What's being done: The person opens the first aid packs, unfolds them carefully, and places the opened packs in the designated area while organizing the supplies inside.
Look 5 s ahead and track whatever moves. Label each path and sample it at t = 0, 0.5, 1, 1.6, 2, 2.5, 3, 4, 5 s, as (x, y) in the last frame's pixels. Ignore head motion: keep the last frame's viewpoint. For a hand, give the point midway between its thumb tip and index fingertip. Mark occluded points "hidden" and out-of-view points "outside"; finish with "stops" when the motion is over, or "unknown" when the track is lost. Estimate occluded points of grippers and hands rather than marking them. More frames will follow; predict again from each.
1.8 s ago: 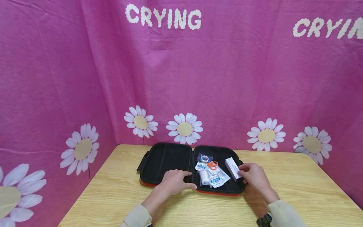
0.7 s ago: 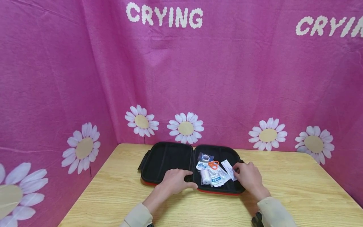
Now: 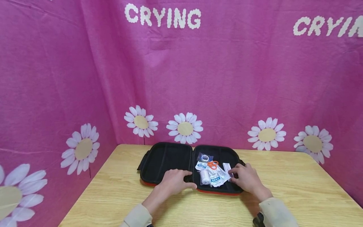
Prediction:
translucent white printed pouch: (222, 175) (222, 175) (222, 175) (221, 174) (221, 173) (217, 169) (222, 164) (232, 166) (227, 170)
right hand: (230, 174) (227, 170) (226, 172) (225, 172) (225, 173) (223, 170) (228, 165) (236, 167) (232, 174)

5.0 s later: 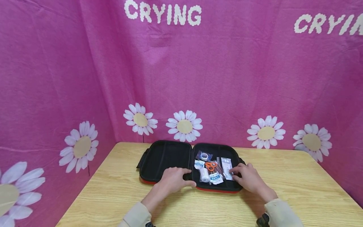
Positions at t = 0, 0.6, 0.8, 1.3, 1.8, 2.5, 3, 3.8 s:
right hand: (231, 172) (228, 173) (230, 173) (227, 174) (226, 171) (223, 169) (221, 171) (227, 163)

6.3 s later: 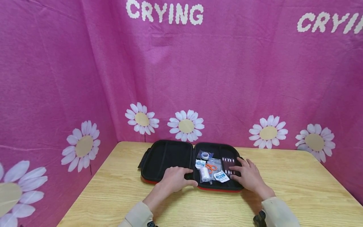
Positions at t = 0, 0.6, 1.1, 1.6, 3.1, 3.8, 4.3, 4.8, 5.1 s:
orange-handled scissors: (212, 168) (212, 168) (212, 168) (212, 168) (211, 168) (210, 168) (213, 167) (224, 164) (232, 164)
right hand: (231, 170) (229, 171) (230, 168) (228, 170) (215, 161) (209, 168) (213, 167) (224, 162) (232, 163)

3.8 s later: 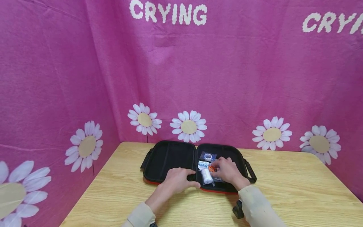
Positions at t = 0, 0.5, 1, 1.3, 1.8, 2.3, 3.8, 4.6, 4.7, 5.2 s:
orange-handled scissors: (213, 169) (216, 167) (227, 165) (235, 165) (230, 170) (228, 171) hidden hidden hidden hidden
right hand: (212, 169) (216, 167) (227, 163) (235, 164) (230, 171) (229, 170) (229, 171) (217, 174) (218, 175) (224, 178)

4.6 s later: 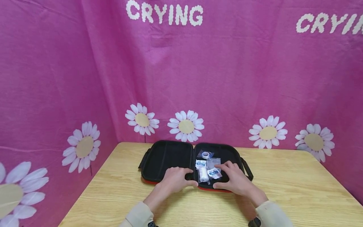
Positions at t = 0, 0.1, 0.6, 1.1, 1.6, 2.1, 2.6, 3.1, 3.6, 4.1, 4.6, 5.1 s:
wrapped white gauze roll: (203, 175) (203, 175) (203, 175) (203, 175) (204, 174) (204, 175) (202, 171) (177, 161) (154, 163) (159, 168) (163, 169) (166, 168)
left hand: (197, 175) (198, 175) (197, 175) (196, 174) (203, 169) (205, 172) (203, 169) (179, 159) (158, 161) (161, 166) stops
right hand: (214, 173) (216, 174) (222, 177) stops

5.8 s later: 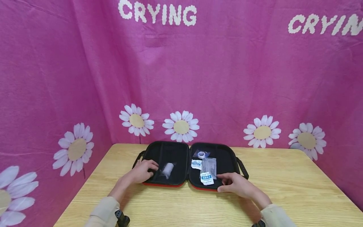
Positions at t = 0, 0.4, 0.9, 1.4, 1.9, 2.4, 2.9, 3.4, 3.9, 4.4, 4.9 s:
white and blue alcohol wipe sachet: (207, 178) (207, 178) (207, 178) (207, 178) (207, 178) (207, 178) (208, 179) (184, 160) (159, 159) (152, 161) (154, 164)
left hand: (159, 169) (162, 163) (170, 163) (187, 166) (202, 170) (207, 174) (205, 171) (183, 155) (157, 155) (153, 158) (153, 161)

